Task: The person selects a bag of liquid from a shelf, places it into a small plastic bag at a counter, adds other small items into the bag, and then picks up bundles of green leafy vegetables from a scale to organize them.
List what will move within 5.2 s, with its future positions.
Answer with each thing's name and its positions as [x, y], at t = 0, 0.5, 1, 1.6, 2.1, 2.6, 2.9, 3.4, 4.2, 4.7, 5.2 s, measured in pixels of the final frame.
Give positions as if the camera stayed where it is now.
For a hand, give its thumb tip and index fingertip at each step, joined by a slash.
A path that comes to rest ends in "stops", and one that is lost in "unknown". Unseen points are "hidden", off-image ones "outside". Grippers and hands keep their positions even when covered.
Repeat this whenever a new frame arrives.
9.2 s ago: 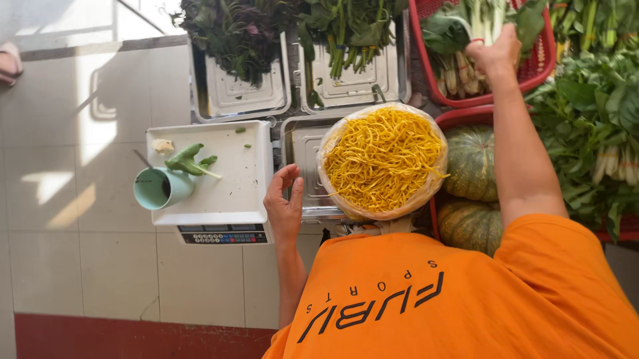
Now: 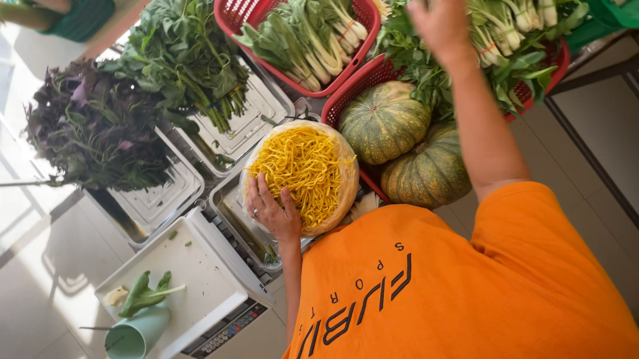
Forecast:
bok choy bundle with green band: [544, 8] [527, 19] [533, 14] [273, 29] [224, 234] [284, 122] [305, 101] [310, 90] [255, 221] [287, 231] outside
left hand: [284, 187]/[261, 174] [283, 187]/[259, 174] [281, 186]/[257, 174] [278, 188]/[251, 178] [283, 183]/[255, 174] [281, 181]/[253, 172] [281, 180]/[252, 171] [282, 183]/[254, 173] [317, 175]/[292, 155] [335, 166]/[328, 153] [210, 246]/[186, 218]

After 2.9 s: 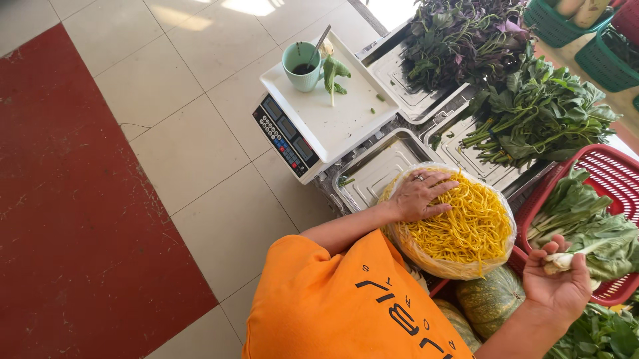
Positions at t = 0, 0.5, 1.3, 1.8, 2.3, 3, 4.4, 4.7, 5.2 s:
bok choy bundle with green band: [599, 254] [601, 257] [536, 219] [512, 243] [498, 99] [450, 91] [483, 170] [534, 230] [542, 234]
left hand: [448, 208]/[455, 181] [447, 209]/[454, 183] [481, 250]/[485, 223] [472, 263]/[477, 255] [473, 167]/[494, 146] [441, 157]/[457, 128] [468, 192]/[476, 188] [484, 253]/[489, 232] [484, 276]/[482, 270]
right hand: [581, 256]/[570, 244] [574, 263]/[569, 247] [502, 231]/[518, 217] [553, 249]/[555, 229] [590, 260]/[577, 229] [569, 248]/[569, 231] [510, 232]/[494, 215] [536, 243]/[531, 218] [541, 244]/[550, 229]

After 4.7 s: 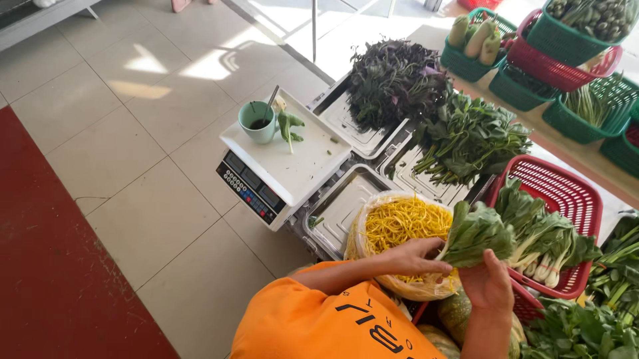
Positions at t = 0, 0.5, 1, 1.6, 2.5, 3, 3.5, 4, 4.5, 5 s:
bok choy bundle with green band: [474, 237] [488, 246] [516, 193] [361, 88] [477, 209] [454, 181] [403, 188] [426, 195] [430, 201] [422, 205]
left hand: [449, 269]/[450, 248] [454, 291]/[453, 286] [447, 237]/[453, 204] [368, 140]/[373, 128] [450, 261]/[453, 247] [433, 240]/[451, 208] [411, 201]/[413, 186] [419, 209]/[408, 185] [423, 214]/[403, 179] [409, 206]/[401, 182]
right hand: [490, 251]/[481, 229] [495, 251]/[499, 236] [513, 204]/[535, 181] [500, 209]/[516, 194] [499, 238]/[491, 227] [489, 230]/[485, 203] [433, 230]/[433, 210] [451, 241]/[452, 225] [456, 239]/[461, 223] [449, 242]/[456, 223]

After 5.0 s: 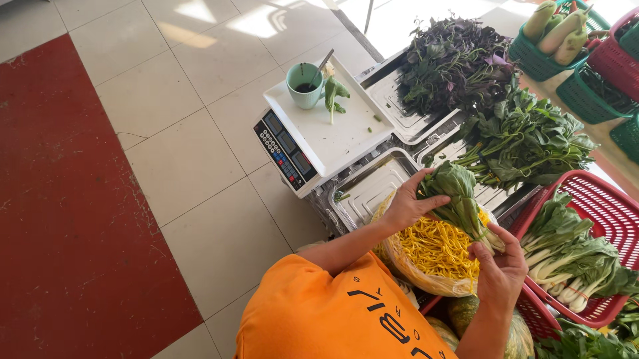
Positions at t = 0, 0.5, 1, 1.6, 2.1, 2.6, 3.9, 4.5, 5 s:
bok choy bundle with green band: [459, 201] [427, 145] [403, 156] [456, 218] [455, 238] [452, 248] [627, 294] [622, 290] outside
left hand: [445, 200]/[442, 173] [391, 148]/[388, 132] [370, 155]/[374, 141] [418, 194]/[427, 168] [441, 222]/[441, 191] [434, 217]/[439, 200] [437, 264]/[440, 251] [442, 268]/[448, 254] [417, 236]/[422, 224]
right hand: [480, 244]/[492, 226] [500, 246]/[509, 226] [496, 243]/[504, 226] [499, 243]/[499, 231] [443, 255]/[442, 233] [436, 257]/[435, 243] [606, 304]/[598, 288] [627, 320]/[612, 298] outside

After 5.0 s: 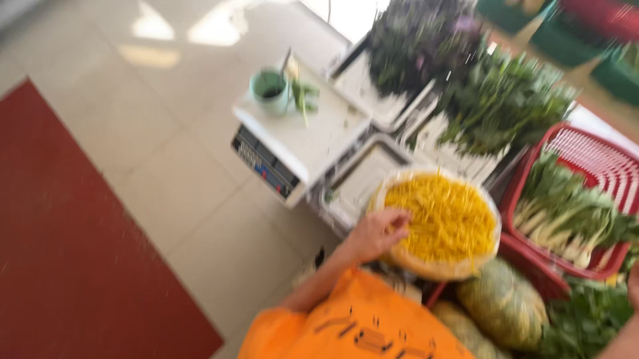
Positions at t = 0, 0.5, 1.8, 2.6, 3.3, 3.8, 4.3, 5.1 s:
bok choy bundle with green band: outside outside [630, 253] hidden hidden hidden hidden hidden
bok choy bundle with orange band: hidden hidden outside outside [638, 248] [638, 248] [638, 248] hidden
broad-leaved bok choy bundle: hidden hidden outside outside outside outside outside [627, 242]
left hand: [409, 230]/[412, 216] [422, 231]/[426, 219] [431, 245]/[438, 234] [411, 210]/[417, 199] [416, 207]/[422, 198] [426, 217]/[433, 207] [426, 215]/[433, 205] [436, 220]/[443, 211]
right hand: outside outside outside [613, 241]/[610, 230] [609, 318]/[615, 314] outside unknown

